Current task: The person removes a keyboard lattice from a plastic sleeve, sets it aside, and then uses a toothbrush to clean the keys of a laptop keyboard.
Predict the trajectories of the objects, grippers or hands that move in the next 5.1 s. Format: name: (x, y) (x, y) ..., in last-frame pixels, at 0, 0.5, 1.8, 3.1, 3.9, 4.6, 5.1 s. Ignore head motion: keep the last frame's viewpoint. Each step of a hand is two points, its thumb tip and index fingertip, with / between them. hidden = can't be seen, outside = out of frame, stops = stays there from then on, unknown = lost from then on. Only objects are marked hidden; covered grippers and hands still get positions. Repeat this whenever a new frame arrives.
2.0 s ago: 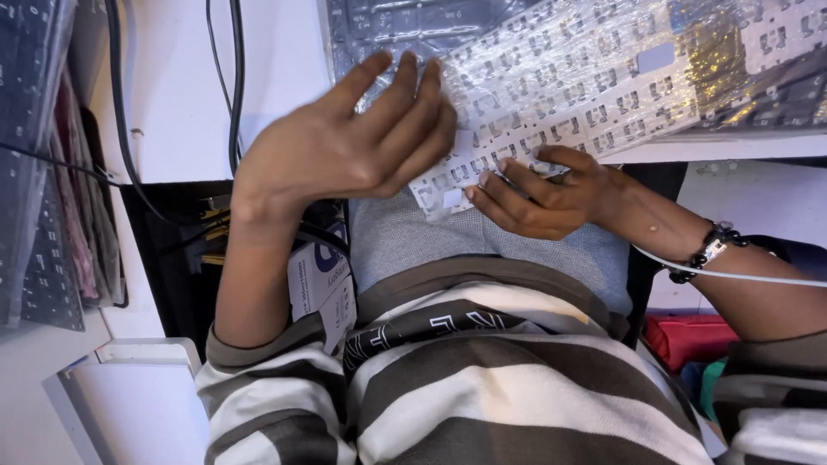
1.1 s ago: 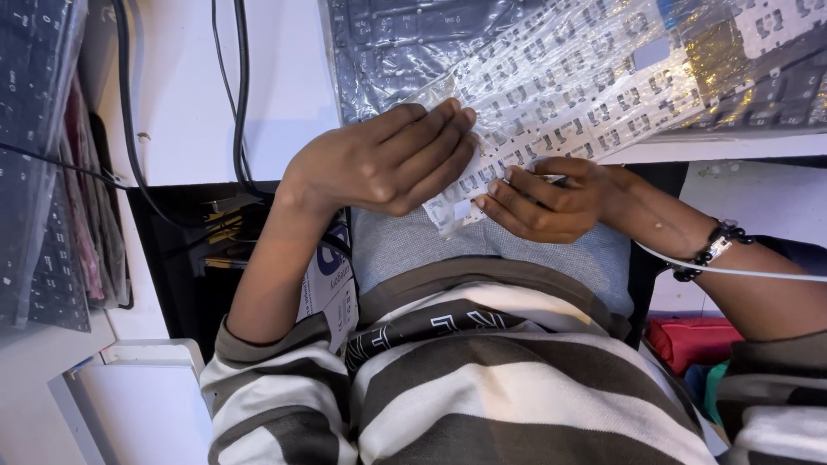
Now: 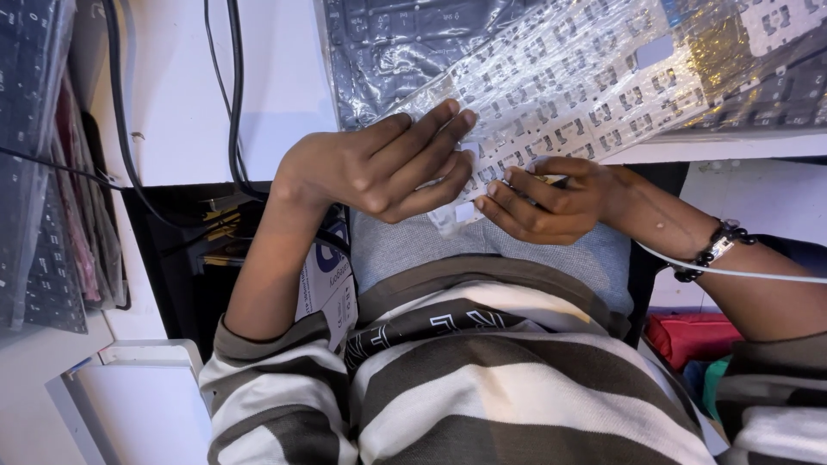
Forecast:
silver keyboard lattice plate: (627, 62) (628, 61) (621, 64) (630, 54) (638, 47) (585, 50) (590, 53)
clear plastic sleeve: (614, 52) (615, 51) (608, 56) (616, 41) (616, 41) (568, 44) (574, 47)
left hand: (459, 152)/(464, 153) (454, 140)/(474, 136) (455, 137)/(468, 149) (456, 137)/(452, 41) (469, 138)/(467, 79) (458, 133)/(509, 159) (452, 125)/(505, 120)
right hand: (493, 203)/(481, 202) (494, 200)/(482, 204) (494, 201)/(482, 204) (559, 180)/(531, 223) (683, 93)/(688, 136) outside/(718, 50) (677, 4)/(707, 61)

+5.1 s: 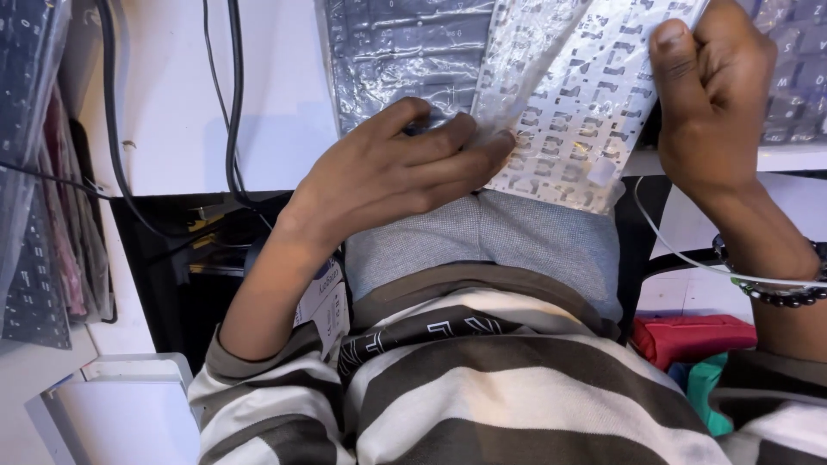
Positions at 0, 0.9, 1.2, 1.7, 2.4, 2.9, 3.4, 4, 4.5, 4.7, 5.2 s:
silver keyboard lattice plate: (588, 71) (587, 69) (591, 71) (589, 69) (587, 73) (585, 69) (586, 78) (578, 81) (575, 81) (574, 82) (568, 84)
clear plastic sleeve: (572, 65) (572, 63) (575, 65) (573, 63) (571, 67) (569, 64) (569, 72) (563, 75) (560, 76) (559, 76) (552, 79)
left hand: (454, 138)/(508, 134) (495, 179)/(505, 151) (488, 173)/(502, 159) (507, 184)/(500, 152) (502, 190)/(501, 160) (500, 163)/(508, 155) (494, 155)/(513, 150) (490, 166)/(499, 145) (489, 177)/(510, 167) (494, 177)/(503, 169) (483, 166)/(489, 169)
right hand: (668, 26)/(697, 80) (669, 31)/(705, 84) (669, 27)/(707, 81) (673, 30)/(706, 84) (670, 30)/(705, 85) (669, 32)/(707, 83) (669, 28)/(705, 86) (662, 23)/(690, 86) (660, 18)/(683, 78) (658, 18)/(676, 78) (666, 17)/(690, 80)

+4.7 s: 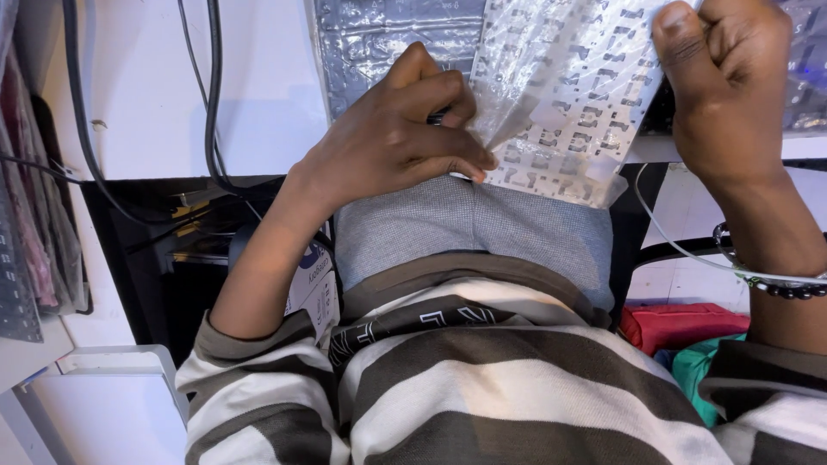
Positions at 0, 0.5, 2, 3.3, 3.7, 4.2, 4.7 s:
silver keyboard lattice plate: (575, 71) (569, 73) (574, 83) (603, 97) (597, 93) (589, 102) (584, 96)
clear plastic sleeve: (560, 65) (552, 67) (557, 70) (582, 73) (577, 65) (568, 51) (579, 41)
left hand: (489, 171)/(498, 163) (478, 159)/(483, 161) (424, 131)/(446, 114) (519, 155)/(532, 116) (518, 117)/(526, 123) (463, 80)/(451, 89) (462, 96)/(461, 106)
right hand: (664, 5)/(680, 69) (673, 3)/(694, 72) outside/(657, 16) (610, 124)/(642, 174) (607, 129)/(642, 178) (622, 113)/(635, 162) (669, 88)/(640, 173)

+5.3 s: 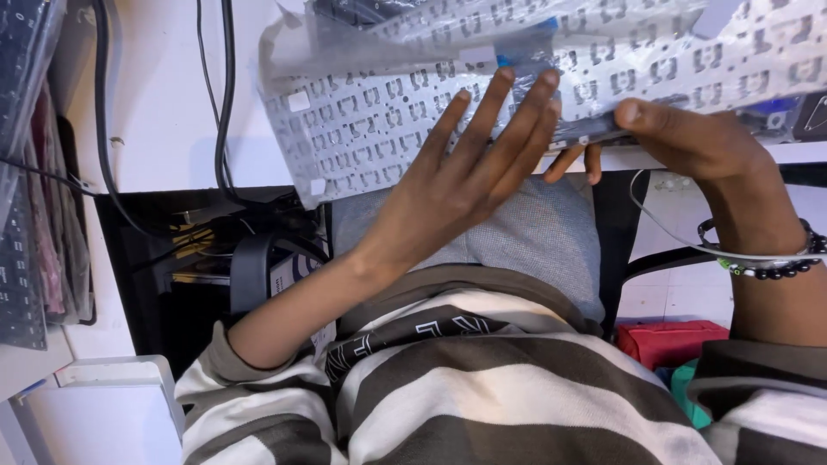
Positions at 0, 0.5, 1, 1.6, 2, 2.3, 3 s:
silver keyboard lattice plate: (530, 84) (500, 86) (481, 94) (470, 101) (467, 106) (465, 112) (452, 131)
clear plastic sleeve: (517, 52) (488, 50) (469, 52) (458, 54) (444, 52) (435, 45) (434, 56)
left hand: (530, 147)/(556, 101) (510, 151)/(504, 96) (614, 86)/(620, 41) (593, 66)/(605, 48) (584, 46)/(598, 45) (580, 19)/(581, 4) (615, 47)/(692, 2)
right hand: (620, 112)/(584, 180) (670, 111)/(649, 101) (610, 122)/(587, 54) (606, 139)/(589, 80) (599, 145)/(588, 95) (636, 162)/(592, 57) (600, 167)/(564, 105)

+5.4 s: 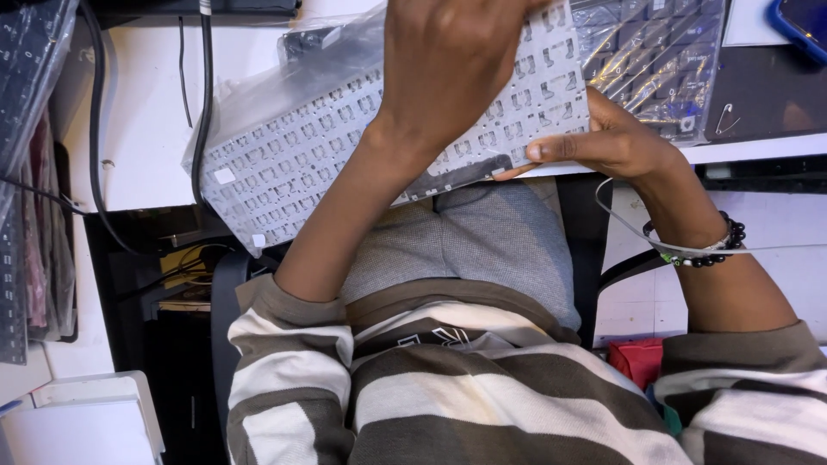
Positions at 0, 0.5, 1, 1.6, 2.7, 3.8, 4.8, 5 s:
silver keyboard lattice plate: (401, 127) (399, 123) (512, 95) (527, 104) stops
clear plastic sleeve: (368, 58) (442, 64) (508, 69) (522, 79) (524, 85) stops
right hand: (533, 158)/(519, 132) (541, 152)/(510, 100) (675, 150)/(686, 64) (693, 134)/(677, 155) (688, 147)/(692, 172) (688, 144)/(673, 186) (689, 144)/(662, 187) (691, 143)/(658, 190)

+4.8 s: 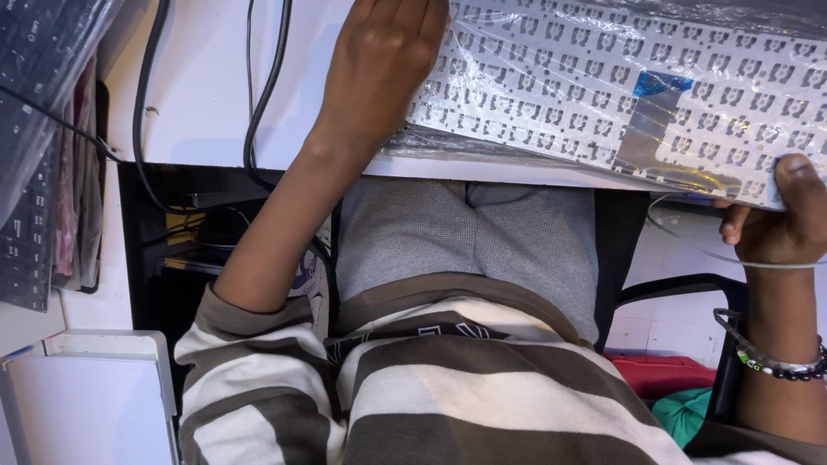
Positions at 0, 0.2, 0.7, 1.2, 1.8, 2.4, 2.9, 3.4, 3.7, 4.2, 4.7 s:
silver keyboard lattice plate: (631, 90) (631, 92) (631, 89) (632, 87) (630, 85) (637, 87) (620, 92) (605, 83) stops
clear plastic sleeve: (631, 71) (630, 73) (630, 69) (631, 69) (629, 71) (636, 73) (616, 62) (600, 53) stops
left hand: (392, 24)/(432, 3) (393, 28)/(432, 8) (429, 15)/(427, 33) (415, 6)/(420, 40) (359, 20)/(408, 36) (359, 21)/(403, 49) (399, 53)/(421, 100) (431, 51)/(434, 85) (430, 46)/(431, 75) (433, 35)/(433, 66) (450, 56)/(436, 62)
right hand: (785, 159)/(742, 201) (787, 158)/(736, 203) (786, 159)/(749, 207) (788, 160)/(752, 207) (791, 160)/(740, 204) (811, 168)/(744, 192) (657, 140)/(669, 123) (472, 142)/(467, 96) (481, 146)/(468, 100) (487, 141)/(465, 96) (483, 128)/(464, 98)

